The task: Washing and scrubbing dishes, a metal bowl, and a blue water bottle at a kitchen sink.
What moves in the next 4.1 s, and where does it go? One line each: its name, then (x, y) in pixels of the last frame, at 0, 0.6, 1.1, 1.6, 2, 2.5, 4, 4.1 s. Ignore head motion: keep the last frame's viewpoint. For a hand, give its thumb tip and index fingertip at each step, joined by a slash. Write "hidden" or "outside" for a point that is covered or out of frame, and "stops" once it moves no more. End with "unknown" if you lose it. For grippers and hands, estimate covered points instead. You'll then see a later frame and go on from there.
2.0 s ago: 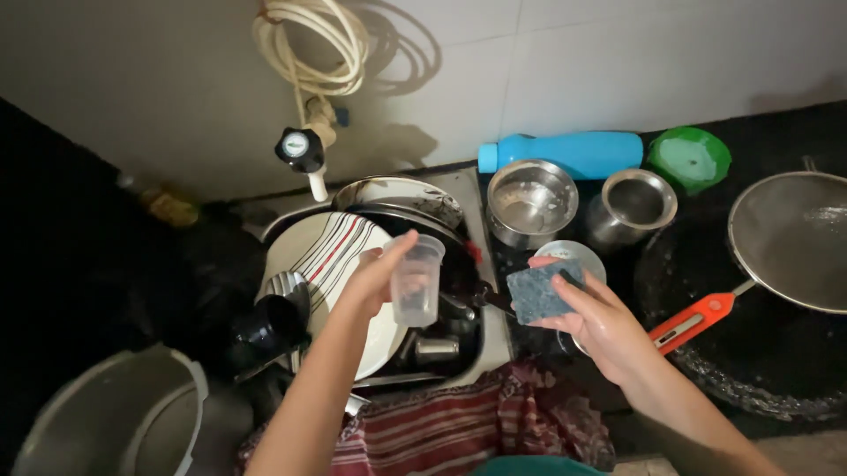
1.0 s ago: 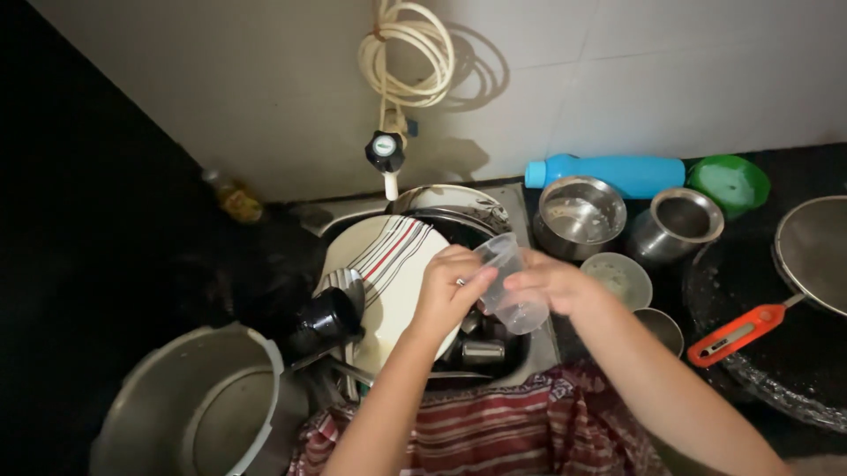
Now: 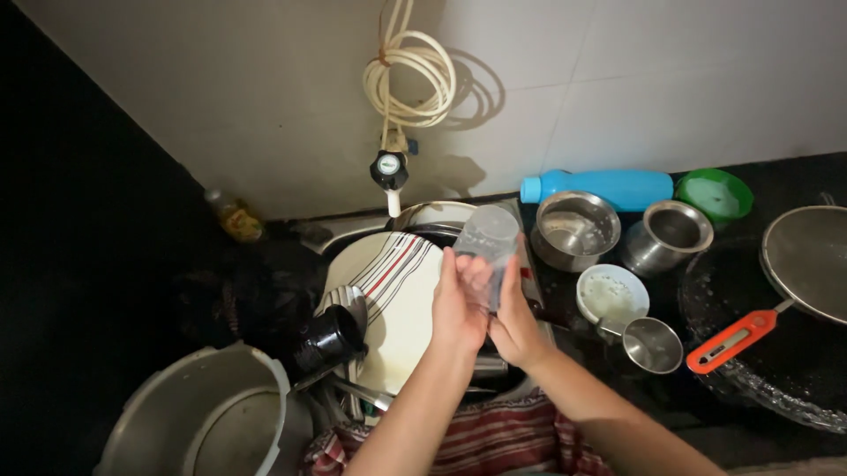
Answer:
clear plastic cup: (484, 254) (497, 265) (483, 263) (486, 274) (493, 293) (488, 280) (492, 302) (486, 302)
blue-grey scrub pad: (495, 288) (488, 281) (484, 276) (496, 271) (499, 260) (483, 252) (501, 270) (515, 265)
left hand: (445, 255)/(461, 265) (509, 271)/(499, 285) (518, 293)/(476, 247) (514, 284)/(481, 256) (504, 307)/(509, 292) (519, 316)/(510, 271) (500, 315)/(512, 280) (489, 318)/(514, 276)
right hand: (483, 314)/(503, 260) (542, 247)/(532, 243) (508, 267)/(494, 261) (481, 256)/(494, 259) (486, 246)/(490, 234) (463, 246)/(471, 235) (476, 249)/(476, 247) (504, 240)/(494, 246)

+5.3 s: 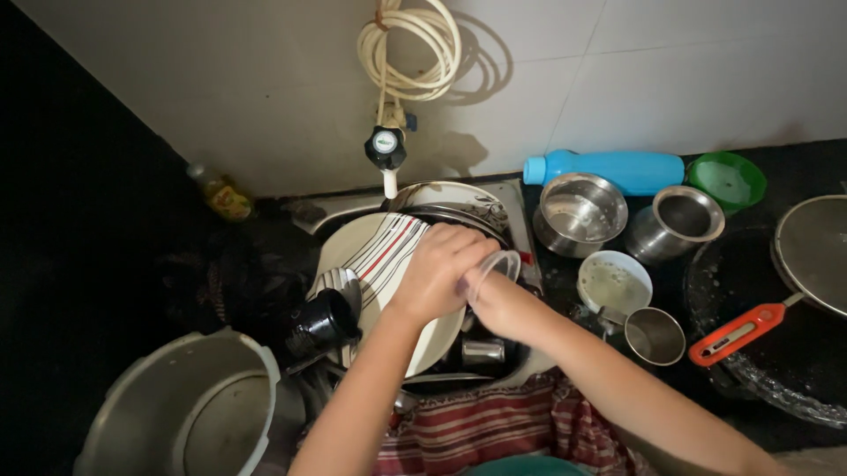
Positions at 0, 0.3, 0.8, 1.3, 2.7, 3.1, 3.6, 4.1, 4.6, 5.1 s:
clear plastic cup: (490, 274) (489, 292) (544, 292) (560, 191) (572, 212) stops
blue-grey scrub pad: hidden hidden hidden (657, 278) (592, 286) (604, 286) stops
blue water bottle: (613, 171) (613, 171) (613, 171) (613, 171) (605, 160) (559, 161) (484, 298) (444, 311) (427, 293) (447, 287)
blue bottle cap: (533, 171) (533, 171) (533, 171) hidden (542, 143) (480, 150) (351, 157) (372, 127) (326, 162) (374, 231)
black tap knob: (385, 145) (385, 145) (385, 145) (385, 145) (385, 145) (385, 145) (381, 144) (381, 163) (373, 159) (373, 159)
left hand: (477, 276)/(492, 247) (471, 298)/(499, 269) (531, 287)/(553, 263) (579, 224)/(537, 168) (558, 159)/(540, 127) (499, 173)/(482, 115) (350, 152)/(369, 134) (345, 104)/(383, 130) (291, 154)/(336, 144) (360, 212)/(376, 212)
right hand: (465, 292)/(464, 286) (469, 306)/(466, 298) (529, 271)/(519, 264) (665, 273)/(655, 258) (592, 309)/(580, 288) (607, 226)/(631, 175) (469, 313)/(471, 248) (422, 308)/(426, 278) (406, 293)/(408, 262) (421, 293)/(429, 251)

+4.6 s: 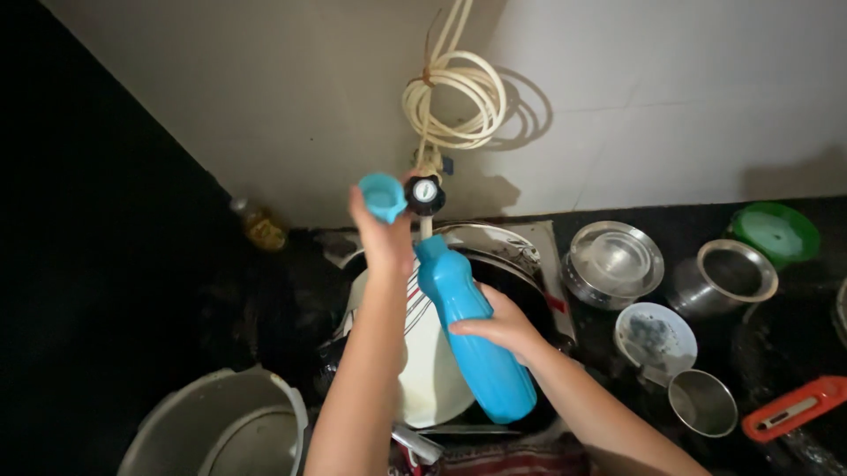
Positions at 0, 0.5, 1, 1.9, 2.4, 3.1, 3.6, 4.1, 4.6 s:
blue water bottle: (475, 331) (494, 325) (496, 327) (482, 318) (492, 327) (670, 339) (662, 308) (669, 323) outside
blue bottle cap: (383, 197) (418, 262) (406, 253) (405, 221) (400, 212) (391, 190) (385, 176) (380, 164) (368, 172)
black tap knob: (423, 193) (423, 193) (423, 193) (453, 181) (451, 181) (444, 188) (449, 164) (439, 185) (428, 191)
left hand: (352, 189)/(394, 180) (406, 244)/(420, 244) (407, 222)/(410, 225) (481, 187)/(438, 207) (445, 192)/(420, 183) (432, 199)/(441, 187) (428, 195)/(428, 174) (418, 196)/(418, 183) (412, 201)/(422, 190)
right hand: (454, 330)/(455, 297) (470, 330)/(477, 287) (475, 330)/(478, 288) (457, 308)/(464, 270) (465, 315)/(470, 279) (624, 365)/(591, 315) (594, 331)/(584, 301) (653, 348)/(602, 281) (811, 306)/outside

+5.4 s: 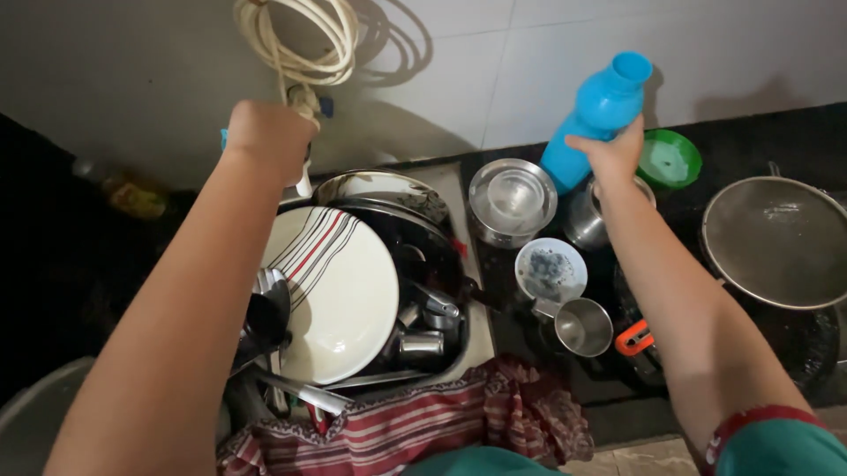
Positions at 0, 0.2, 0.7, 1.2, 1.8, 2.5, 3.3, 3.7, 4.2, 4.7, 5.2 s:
blue-grey scrub pad: (548, 270) (548, 270) (526, 264) (501, 256) (377, 309) hidden hidden hidden (210, 271) (198, 263) (186, 254)
blue water bottle: (593, 126) (574, 124) stops
blue bottle cap: (225, 136) (253, 182) (316, 286) (363, 285) (396, 299) (385, 268) (324, 246) (295, 236) (276, 248) (246, 229) (267, 241)
black tap knob: (304, 148) (300, 150) (258, 145) stops
left hand: (288, 160)/(296, 150) (279, 170)/(293, 149) (279, 253)/(306, 256) (342, 259)/(361, 259) (357, 243)/(401, 253) (368, 230)/(361, 206) (338, 242)/(338, 251) (278, 234)/(281, 235) (248, 225)/(279, 238) (215, 226)/(237, 217) (239, 212)/(269, 222)
right hand: (567, 138)/(616, 100) (573, 153)/(652, 114) (527, 284)/(532, 260) (524, 249)/(524, 231) (395, 297)/(385, 271) (391, 256)/(384, 243) (343, 258)/(339, 265) (312, 239)/(321, 236) (267, 240)/(266, 230) (268, 226)/(265, 219) (252, 238)/(253, 222)

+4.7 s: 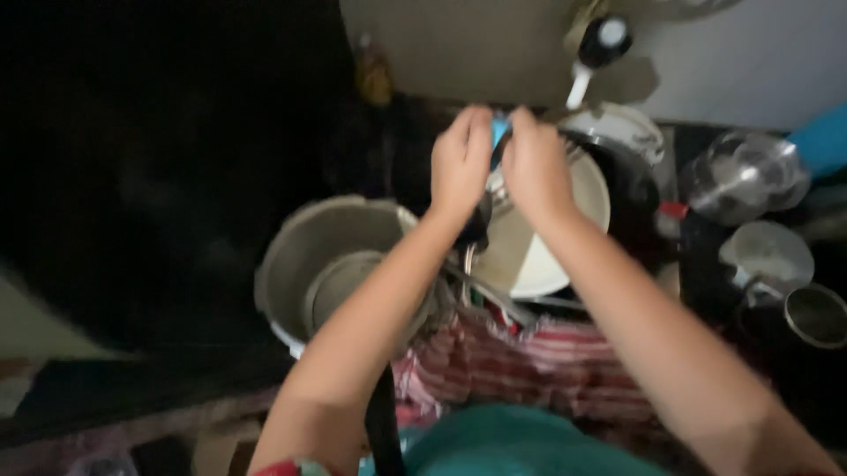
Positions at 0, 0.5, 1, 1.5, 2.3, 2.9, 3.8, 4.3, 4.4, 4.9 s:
blue-grey scrub pad: (495, 138) (490, 127) (493, 126) (497, 125) (530, 117) (560, 110) (541, 159) (565, 146) (548, 155) (549, 146)
blue bottle cap: (499, 131) (490, 154) (450, 134) (466, 141) (476, 163) (488, 144) (534, 167) (567, 182) (564, 185) (534, 165)
left hand: (481, 119)/(490, 119) (478, 118)/(498, 136) (429, 119)/(449, 114) (425, 113)/(455, 126) (472, 134)/(483, 153) (472, 116)/(501, 129) (510, 168)/(529, 159) (573, 221)/(566, 208) (577, 232)/(584, 215) (560, 195)/(557, 191)
right hand: (513, 136)/(512, 129) (496, 143)/(506, 127) (458, 137)/(464, 140) (496, 143)/(500, 124) (488, 162)/(484, 157) (557, 134)/(564, 120) (542, 169)/(542, 132) (592, 151)/(570, 145) (583, 141)/(557, 151) (557, 162)/(538, 168)

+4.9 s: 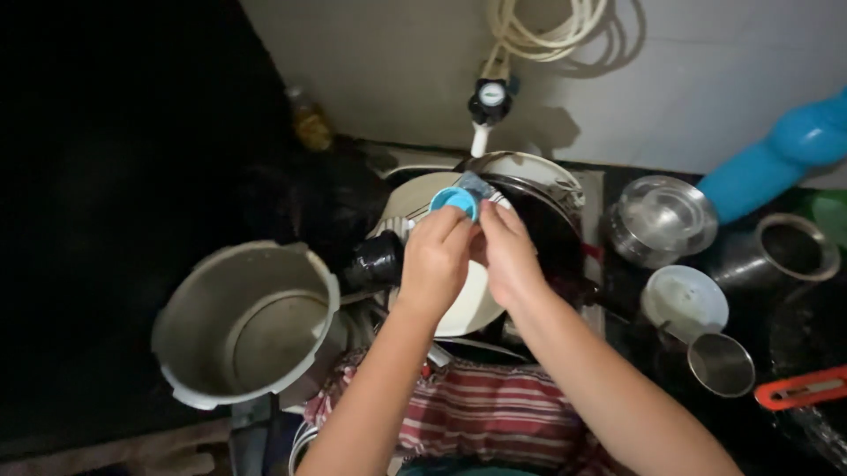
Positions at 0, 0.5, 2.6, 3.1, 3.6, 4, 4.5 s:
blue-grey scrub pad: (475, 188) (514, 191) hidden (654, 181) (606, 123) (551, 93) (532, 113)
blue water bottle: (777, 161) (777, 161) hidden (536, 184) (409, 214) (416, 224) (423, 213)
blue bottle cap: (454, 206) (506, 243) (600, 260) stops
left hand: (477, 234)/(472, 230) (518, 271)/(511, 269) (508, 268)/(512, 259) (553, 255)/(483, 151) (461, 238)/(416, 178) (473, 245)/(432, 172) (472, 242)/(433, 173)
right hand: (483, 202)/(467, 207) (514, 191)/(514, 195) unknown

